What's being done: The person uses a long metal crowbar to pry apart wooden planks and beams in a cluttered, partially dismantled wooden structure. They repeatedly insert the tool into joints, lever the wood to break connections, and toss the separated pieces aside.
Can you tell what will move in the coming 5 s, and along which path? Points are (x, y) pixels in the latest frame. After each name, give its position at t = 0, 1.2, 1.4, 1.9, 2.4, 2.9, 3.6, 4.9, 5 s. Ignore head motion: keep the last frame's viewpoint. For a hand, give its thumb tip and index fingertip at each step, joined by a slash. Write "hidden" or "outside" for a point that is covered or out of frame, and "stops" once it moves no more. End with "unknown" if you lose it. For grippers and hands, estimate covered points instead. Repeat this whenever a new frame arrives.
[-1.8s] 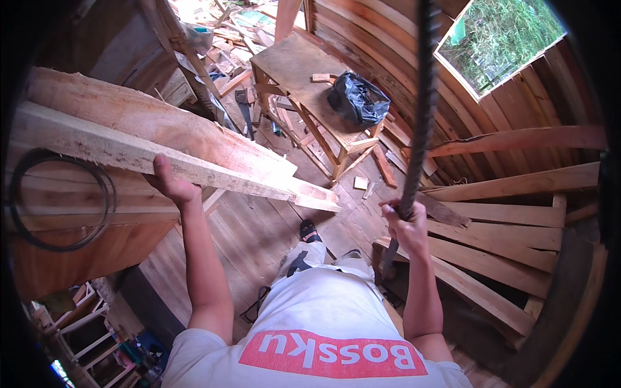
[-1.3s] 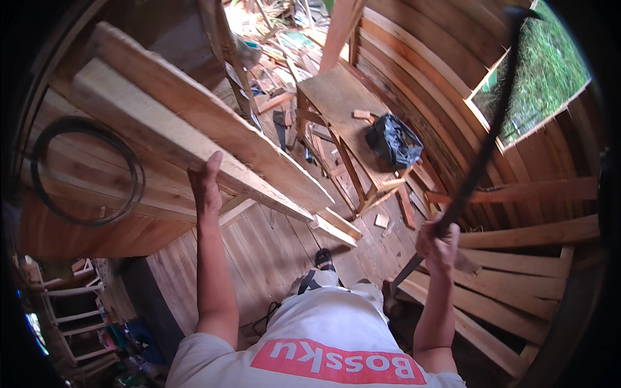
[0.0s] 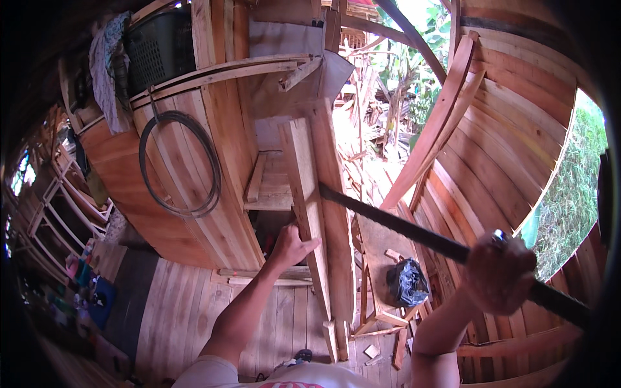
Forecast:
long ribbed metal crowbar: (441, 244) (449, 374) (437, 387) outside outside outside outside outside outside
long plank joined to a beam: (320, 213) (303, 215) (299, 217) (286, 248) (292, 294) (324, 322) (361, 329) (516, 351) (517, 355)
left hand: (316, 238)/(305, 232) (295, 227)/(301, 216) (290, 227)/(294, 219) (266, 205)/(281, 206) (281, 228)/(283, 235) (310, 254)/(310, 259) (372, 262)/(382, 272) (571, 315)/(572, 316) (573, 319)/(573, 320)
right hand: (532, 281)/(505, 291) (476, 365)/(466, 375) (446, 371)/(439, 383) outside outside outside outside outside outside

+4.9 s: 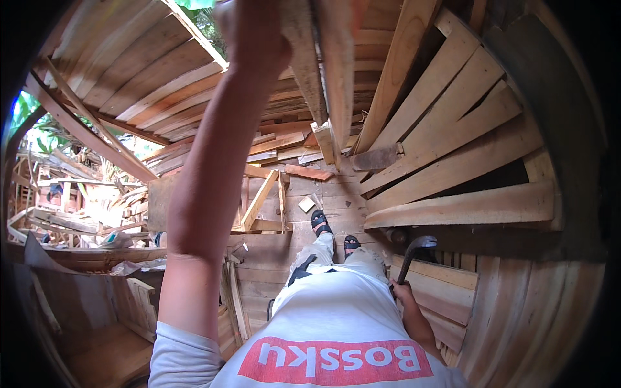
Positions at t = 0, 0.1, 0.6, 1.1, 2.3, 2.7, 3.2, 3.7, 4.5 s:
long ribbed metal crowbar: (404, 270) (400, 271) (399, 274) (410, 228) (399, 188) (371, 163) (353, 156) (322, 141) (241, 137)
long plank joined to a beam: (325, 68) (339, 61) (402, 55) (437, 93) (426, 115) stops
left hand: outside outside outside (461, 33)/(453, 13) (273, 181)/(271, 178) (261, 200)/(259, 198) (251, 208)/(251, 207) (258, 172)/(256, 169) (237, 118)/(229, 120)
right hand: (390, 279)/(391, 284) (386, 279)/(387, 283) (377, 268)/(380, 273) (382, 225)/(385, 231) (382, 201)/(388, 209) (357, 178)/(365, 189) (331, 162)/(339, 166) (304, 141)/(310, 144) (252, 152)/(252, 147)

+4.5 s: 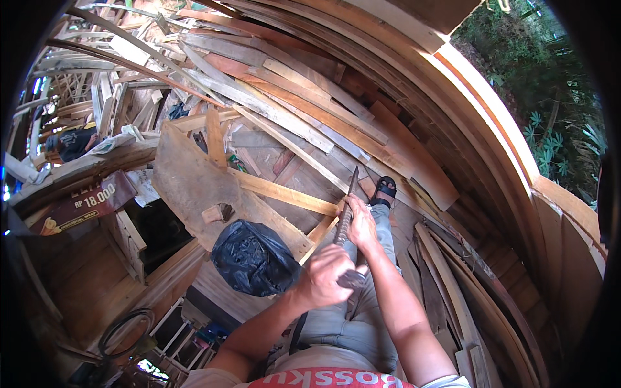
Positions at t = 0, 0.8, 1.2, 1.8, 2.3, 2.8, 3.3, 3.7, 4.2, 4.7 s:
long ribbed metal crowbar: (343, 225) (307, 199) (276, 201) (285, 177) (306, 171) (303, 169) (300, 167) (297, 166) (282, 178) (274, 193)
short gray weathered board: (260, 139) (260, 139) (260, 139) (260, 139) (260, 139) (254, 142) (261, 141) (296, 148) (325, 144) (325, 144)
left hand: (362, 269)/(346, 271) (308, 215)/(299, 220) (266, 217)/(261, 221) (247, 219)/(251, 217) (248, 231)/(259, 218) unknown
right hand: (342, 213)/(348, 198) (340, 203)/(342, 185) (345, 189)/(350, 179) (315, 149)/(311, 144) (296, 143)/(286, 139) (293, 154)/(287, 144) (300, 147)/(291, 141) (340, 150)/(332, 144) (382, 167)/(376, 153) (361, 149)/(354, 144)

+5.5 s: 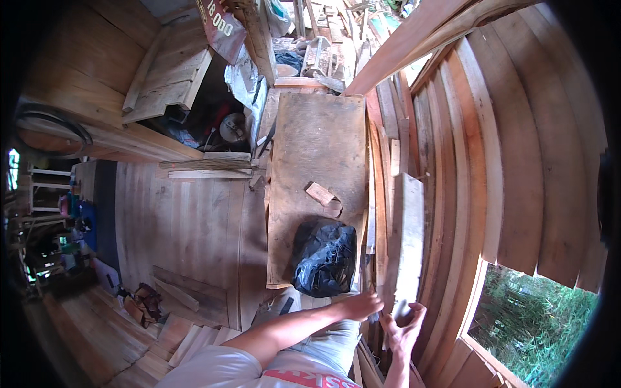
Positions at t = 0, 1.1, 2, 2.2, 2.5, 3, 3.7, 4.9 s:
long ribbed metal crowbar: (373, 315) hidden (228, 310) (212, 310) (187, 287) (230, 286) (272, 248) (283, 240)
short gray weathered board: (406, 242) (285, 219) (280, 227) (280, 227) (280, 227) (280, 227) (293, 216) (294, 218)
left hand: (368, 311)/(372, 308) (307, 341)/(313, 334) (200, 335)/(194, 326) (168, 336)/(163, 328) (121, 281)/(118, 276) (222, 205)/(223, 187) (281, 190)/(280, 168) (282, 181)/(293, 152)
right hand: (388, 318)/(411, 306) (270, 273)/(291, 259) (248, 302)/(250, 283) (240, 293)/(247, 277) (229, 295)/(235, 290) (240, 344)/(254, 343) (247, 315)/(266, 315) (264, 292)/(274, 299)

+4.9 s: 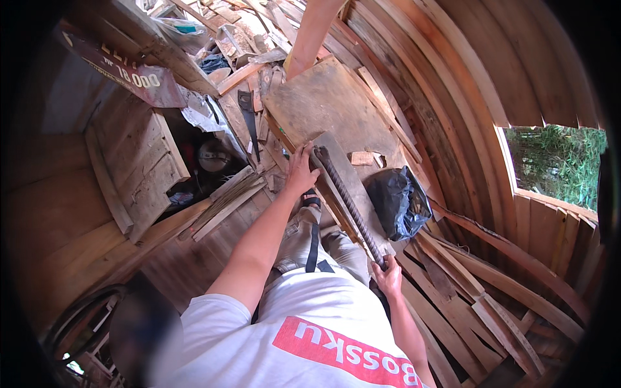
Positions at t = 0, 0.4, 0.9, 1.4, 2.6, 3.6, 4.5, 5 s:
long ribbed metal crowbar: (355, 215) (352, 213) (352, 222) (356, 230) (372, 260) (382, 284) (359, 269) (355, 283)
left hand: (319, 171)/(309, 142) (315, 171)/(306, 142) (310, 171)/(302, 143) (309, 171)/(302, 143) (333, 240)/(327, 218) (379, 274)/(381, 277) (363, 273)/(360, 279) (355, 290)/(362, 295)
right hand: (374, 264)/(384, 262) (372, 256)/(381, 255) (370, 256)/(382, 252) (378, 265)/(388, 258) (385, 296)/(389, 289) (380, 309)/(393, 296) (393, 286)/(393, 279) (400, 224)/(403, 216)

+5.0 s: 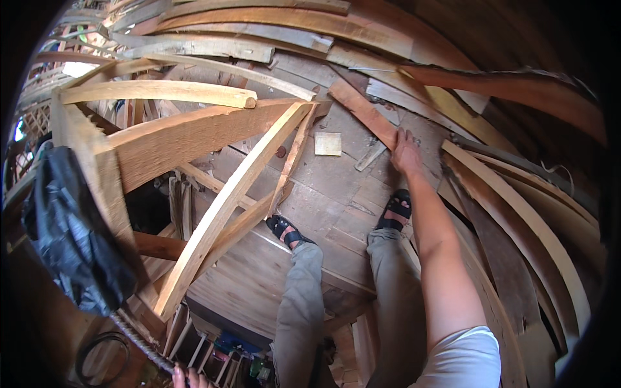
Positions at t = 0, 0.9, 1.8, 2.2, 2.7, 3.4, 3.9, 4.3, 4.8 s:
long ribbed metal crowbar: (155, 357) (128, 354) (111, 351) (90, 349) hidden hidden hidden hidden (64, 326)
short reddish wood block: (366, 114) (358, 278) (71, 251) (60, 259) stops
left hand: (172, 365)/(184, 375) outside outside (127, 386)/(127, 385) unknown
right hand: (401, 150)/(402, 131) (384, 311)/(416, 282) (124, 281)/(105, 258) (111, 321)/(95, 290) outside unknown

